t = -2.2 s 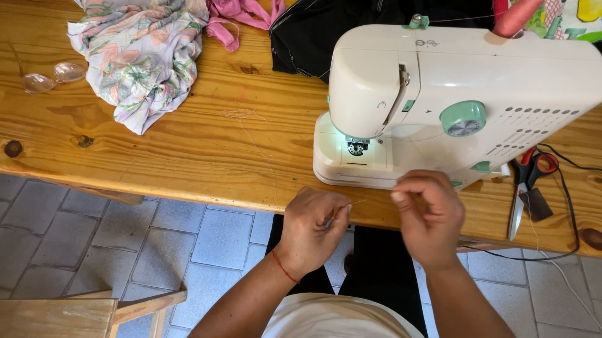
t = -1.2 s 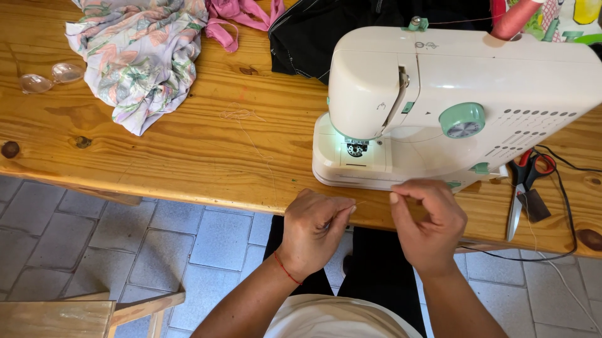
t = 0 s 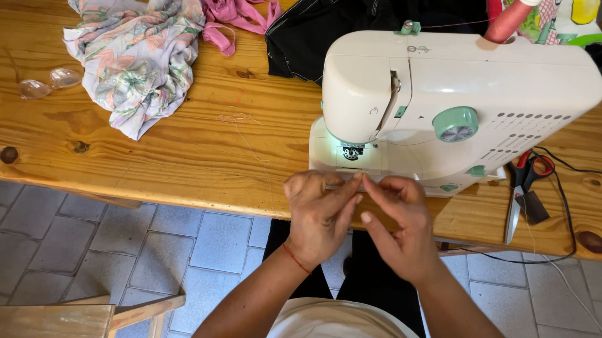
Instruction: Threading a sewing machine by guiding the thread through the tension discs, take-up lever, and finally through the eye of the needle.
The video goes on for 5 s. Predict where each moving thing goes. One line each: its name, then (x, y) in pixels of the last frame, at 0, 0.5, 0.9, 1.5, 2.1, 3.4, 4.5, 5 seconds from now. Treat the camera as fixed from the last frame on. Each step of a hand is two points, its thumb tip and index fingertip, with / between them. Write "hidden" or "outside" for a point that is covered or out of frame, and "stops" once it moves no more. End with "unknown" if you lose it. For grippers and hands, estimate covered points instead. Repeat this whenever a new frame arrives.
thin pink sewing thread: (361, 177) (356, 149) (355, 149) (356, 149) (356, 149) (356, 149) (356, 149) (357, 155)
left hand: (359, 192)/(362, 177) (370, 179)/(354, 149) (369, 176)/(351, 148) (366, 175)/(352, 148) (366, 175)/(351, 148) (365, 173)/(351, 149) (365, 174)/(350, 150) (362, 173)/(355, 159)
right hand: (367, 213)/(368, 179) (387, 174)/(359, 143) (386, 173)/(358, 145) (384, 175)/(359, 149) (381, 173)/(359, 148) (379, 169)/(360, 146) (378, 168)/(360, 143) (382, 188)/(360, 159)

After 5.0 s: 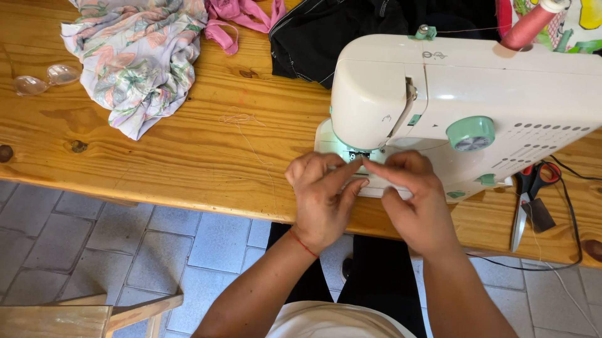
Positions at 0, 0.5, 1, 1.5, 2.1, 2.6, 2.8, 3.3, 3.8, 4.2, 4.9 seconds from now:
red and black handled scissors: (526, 195) (526, 195) (526, 195) (572, 195) (574, 255) (397, 248) (401, 254) (400, 247) (417, 269) (557, 262) (558, 202)
thin pink sewing thread: (363, 160) (373, 199) (360, 201) (357, 195) (347, 220) (376, 224) (379, 224) (385, 227) (387, 226) (365, 205) (347, 186)
left hand: (368, 179)/(362, 163) (369, 197)/(369, 198) (356, 200)/(358, 202) (350, 193)/(353, 193) (344, 214)/(347, 216) (373, 218)/(373, 225) (375, 220)/(376, 224) (382, 222)/(381, 231) (385, 221)/(385, 227) (359, 203)/(363, 207) (333, 184)/(343, 186)
right hand: (388, 193)/(366, 164) (453, 233)/(446, 207) (511, 260)/(509, 235) outside outside/(600, 264) (382, 241)/(386, 246) (382, 237)/(383, 240) (390, 233)/(382, 237) (408, 243)/(410, 242) (573, 263)/(572, 249) (570, 246)/(555, 248)

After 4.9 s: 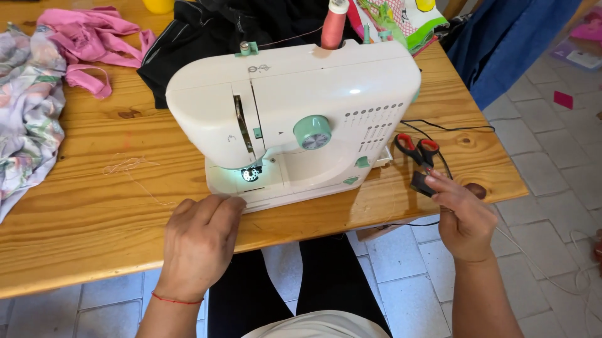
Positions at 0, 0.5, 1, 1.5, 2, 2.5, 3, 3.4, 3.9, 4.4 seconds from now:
red and black handled scissors: (423, 162) (404, 163) stops
thin pink sewing thread: (245, 204) (247, 197) (260, 200) (259, 198) (257, 191) (255, 190) (252, 184) (251, 169) stops
left hand: (230, 206)/(239, 205) (243, 199)/(246, 202) (254, 200)/(257, 201) (255, 197)/(256, 197) (248, 191)/(248, 193) (246, 193)/(249, 194) (247, 194)/(251, 188) (253, 182)/(248, 172) (256, 176)/(247, 171) (257, 176)/(248, 171)
right hand: (444, 196)/(434, 201) (398, 222)/(403, 194) (263, 204)/(261, 192) (261, 191)/(263, 195) (273, 196)/(270, 189) (269, 210)/(262, 193) (269, 209)/(261, 186) (281, 183)/(255, 166) (282, 177)/(260, 163) (282, 175)/(261, 162)

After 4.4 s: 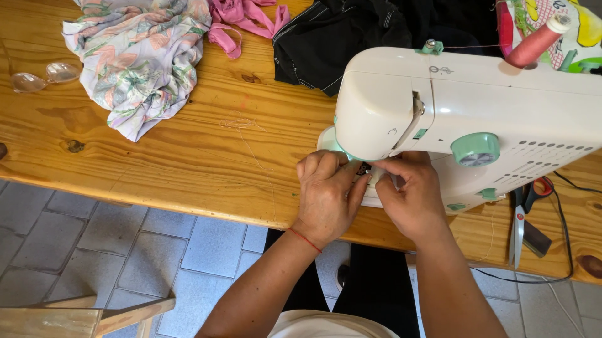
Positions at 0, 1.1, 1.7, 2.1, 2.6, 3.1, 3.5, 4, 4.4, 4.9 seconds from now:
thin pink sewing thread: (365, 163) (365, 163) (365, 162) (365, 162) (366, 162) (381, 161) (367, 157) (366, 158) (365, 157) (350, 152)
left hand: (367, 174)/(359, 167) (367, 175)/(359, 166) (367, 174)/(359, 166) (368, 174)/(360, 166) (367, 174)/(358, 169) (355, 183)/(349, 177) (344, 148)/(346, 144) (356, 151)/(354, 144) (361, 149)/(355, 140) (348, 150)/(346, 145)
right hand: (386, 180)/(369, 161) (383, 179)/(369, 163) (383, 178)/(370, 161) (382, 177)/(369, 160) (390, 175)/(379, 164) (393, 171)/(384, 173) stops

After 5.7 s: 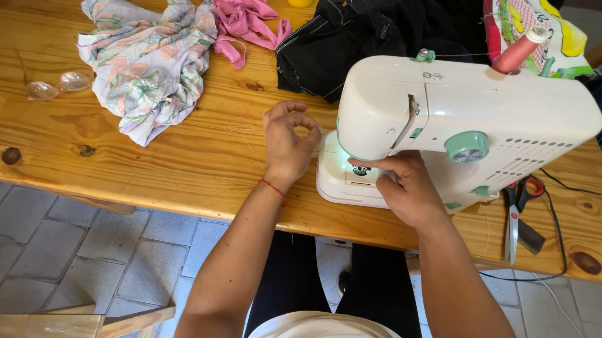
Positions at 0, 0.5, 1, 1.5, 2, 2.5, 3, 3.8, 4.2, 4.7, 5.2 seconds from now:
thin pink sewing thread: (326, 140) (313, 131) (302, 125) (289, 126) (326, 148) (350, 171) (353, 163) (338, 134) (337, 128) hidden hidden
lemon print cloth with green border: (545, 37) (545, 37) (545, 37) (545, 37) (545, 37) (545, 37) (545, 37) (545, 37) (545, 37) (545, 37) (551, 13)
left hand: (313, 131)/(316, 131) (290, 114)/(290, 116) (272, 105)/(272, 107) (259, 107)/(259, 109) (318, 147)/(319, 140) (342, 170)/(341, 169) (345, 165)/(343, 165) (348, 114)/(350, 114) (351, 111)/(354, 111) (323, 131)/(326, 129) (240, 163)/(245, 160)
right hand: (381, 180)/(350, 161) (385, 184)/(356, 167) (391, 182)/(372, 163) (394, 177)/(383, 159) (400, 157)/(390, 152) (400, 147)/(390, 148) (395, 151)/(388, 150) (389, 155)/(386, 150) (384, 155)/(382, 148) (395, 196)/(390, 165) (562, 72)/(564, 65)

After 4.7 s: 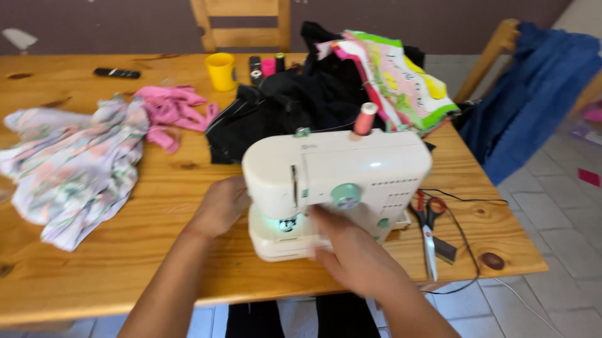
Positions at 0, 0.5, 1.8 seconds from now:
lemon print cloth with green border: (403, 80) (403, 78) (390, 54)
left hand: (251, 195)/(255, 192) (174, 242)/(180, 237) (208, 230)/(201, 199)
right hand: (314, 242)/(307, 215) (428, 114)/(428, 108) outside

